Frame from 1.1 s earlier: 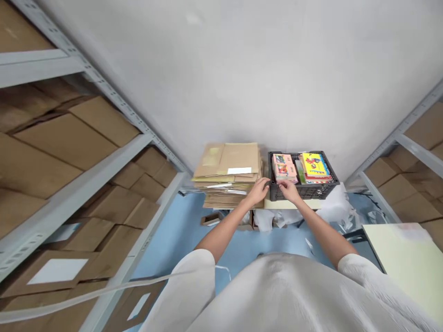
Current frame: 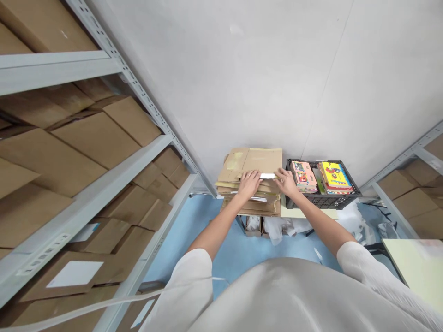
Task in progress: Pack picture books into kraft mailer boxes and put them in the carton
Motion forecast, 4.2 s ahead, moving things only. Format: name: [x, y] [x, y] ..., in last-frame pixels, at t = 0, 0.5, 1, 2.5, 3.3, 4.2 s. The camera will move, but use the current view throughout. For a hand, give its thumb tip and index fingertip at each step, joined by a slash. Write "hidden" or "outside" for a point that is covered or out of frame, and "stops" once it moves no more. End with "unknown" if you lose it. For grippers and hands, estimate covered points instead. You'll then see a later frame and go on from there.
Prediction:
kraft mailer box with white label: [251, 165] [271, 163] [316, 171] outside [426, 290] [430, 294]
left hand: [261, 180]/[264, 172] [286, 177]/[293, 171] [337, 187]/[346, 183] outside [431, 256]/[429, 256] [437, 257]/[431, 253]
right hand: [274, 179]/[272, 174] [301, 179]/[300, 172] [354, 194]/[352, 186] outside outside outside

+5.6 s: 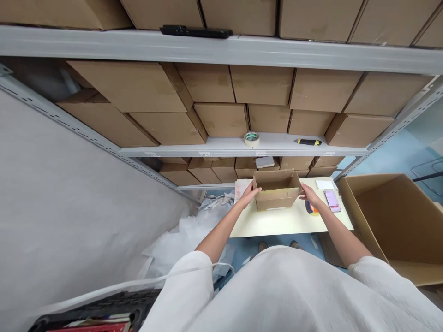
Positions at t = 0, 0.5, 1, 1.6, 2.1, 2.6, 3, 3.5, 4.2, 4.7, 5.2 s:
kraft mailer box with white label: [276, 190] [276, 190] [275, 191] [274, 192] [274, 194] [276, 200] [276, 198] [280, 197] [280, 197] [278, 200] [277, 200]
orange and blue tape dispenser: [311, 207] [311, 207] [311, 207] [311, 207] [311, 207] [311, 207] [311, 207] [309, 205] [301, 188] [285, 187] [287, 189]
left hand: [259, 187]/[259, 179] [263, 194]/[261, 186] [265, 191]/[261, 182] [263, 183]/[256, 174] [261, 188]/[261, 179] [264, 196]/[263, 187] [282, 207]/[285, 196] [284, 204]/[286, 196] [283, 204]/[286, 196] [277, 203]/[279, 196] [277, 203]/[279, 195]
right hand: [301, 182]/[295, 187] [297, 184]/[294, 187] [298, 183]/[291, 189] [295, 178]/[294, 174] [290, 188]/[290, 181] [291, 198]/[290, 187] [292, 198]/[292, 188] [308, 208]/[310, 207] [310, 190]/[308, 191] [293, 189]/[289, 187] [289, 196]/[289, 187]

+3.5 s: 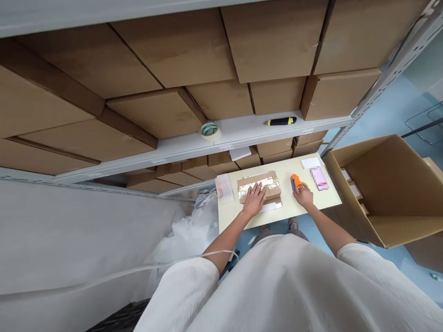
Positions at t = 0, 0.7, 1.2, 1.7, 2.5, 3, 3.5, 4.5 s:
orange and blue tape dispenser: [298, 185] [286, 173] [260, 180] [261, 181] [263, 182] [260, 183] [262, 182] [254, 184]
left hand: [266, 197]/[267, 187] [265, 197]/[267, 187] [258, 197]/[260, 188] [258, 197]/[260, 188] [252, 179]/[249, 176] [248, 183]/[244, 176] [231, 184]/[223, 182] [241, 190]/[235, 189]
right hand: [294, 192]/[297, 190] [292, 177]/[290, 178] [271, 182]/[267, 178] [269, 190]/[268, 178] [274, 189]/[267, 178] [270, 191]/[265, 178] [274, 187]/[271, 179] [263, 187]/[265, 179]

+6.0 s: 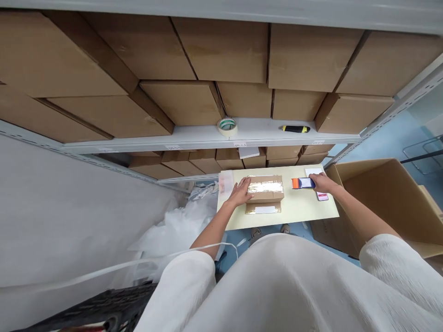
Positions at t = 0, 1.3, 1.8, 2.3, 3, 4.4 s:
orange and blue tape dispenser: [303, 184] [287, 189] [301, 188] stops
left hand: [252, 196]/[251, 176] [254, 196]/[252, 178] [255, 196]/[252, 178] [253, 196]/[253, 180] [260, 184]/[250, 175] [252, 187]/[246, 180]
right hand: [315, 187]/[311, 183] [292, 190]/[288, 184] [302, 187]/[304, 190] [299, 196]/[300, 194] [269, 184]/[278, 176] [282, 185]/[283, 182]

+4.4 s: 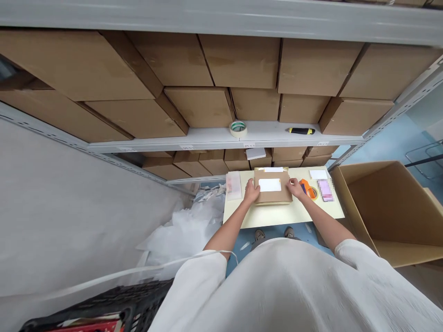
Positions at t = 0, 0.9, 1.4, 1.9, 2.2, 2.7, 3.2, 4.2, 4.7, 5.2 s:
pink picture book in white wrap: [233, 185] [233, 185] [233, 185] [233, 185] [233, 185] [233, 185] [233, 184] [235, 185] [233, 163] [272, 181]
left hand: [259, 186]/[253, 179] [253, 182]/[251, 181] [268, 193]/[273, 188] [258, 199]/[255, 182] [259, 200]/[255, 183] [253, 192]/[252, 184] [232, 186]/[227, 185] [233, 187]/[229, 183] [234, 170]/[227, 165] [267, 182]/[270, 175]
right hand: [287, 183]/[288, 181] [296, 180]/[293, 180] [284, 187]/[280, 188] [280, 194]/[279, 175] [280, 195]/[277, 173] [282, 195]/[279, 172] [283, 196]/[280, 171] [281, 196]/[280, 171] [282, 196]/[280, 170] [282, 195]/[289, 169]

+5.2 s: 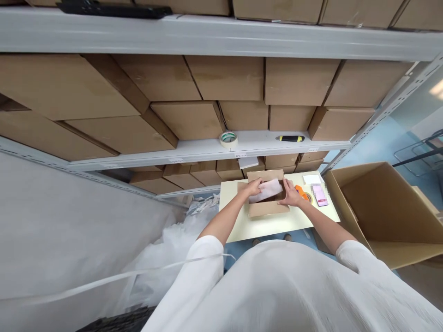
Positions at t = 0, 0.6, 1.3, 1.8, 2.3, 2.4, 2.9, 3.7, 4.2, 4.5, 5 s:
orange and blue tape dispenser: [302, 194] [302, 194] [302, 194] [302, 194] [302, 194] [302, 194] [302, 194] [302, 195] [290, 177] [271, 182] [271, 183]
left hand: [261, 191]/[263, 184] [240, 185]/[241, 180] [245, 204]/[252, 193] [251, 203]/[251, 194] [250, 195]/[245, 181] [251, 196]/[250, 183] [262, 203]/[262, 191] stops
right hand: [277, 203]/[282, 176] [287, 184]/[291, 173] [284, 186]/[285, 179] [284, 187]/[282, 178] unknown

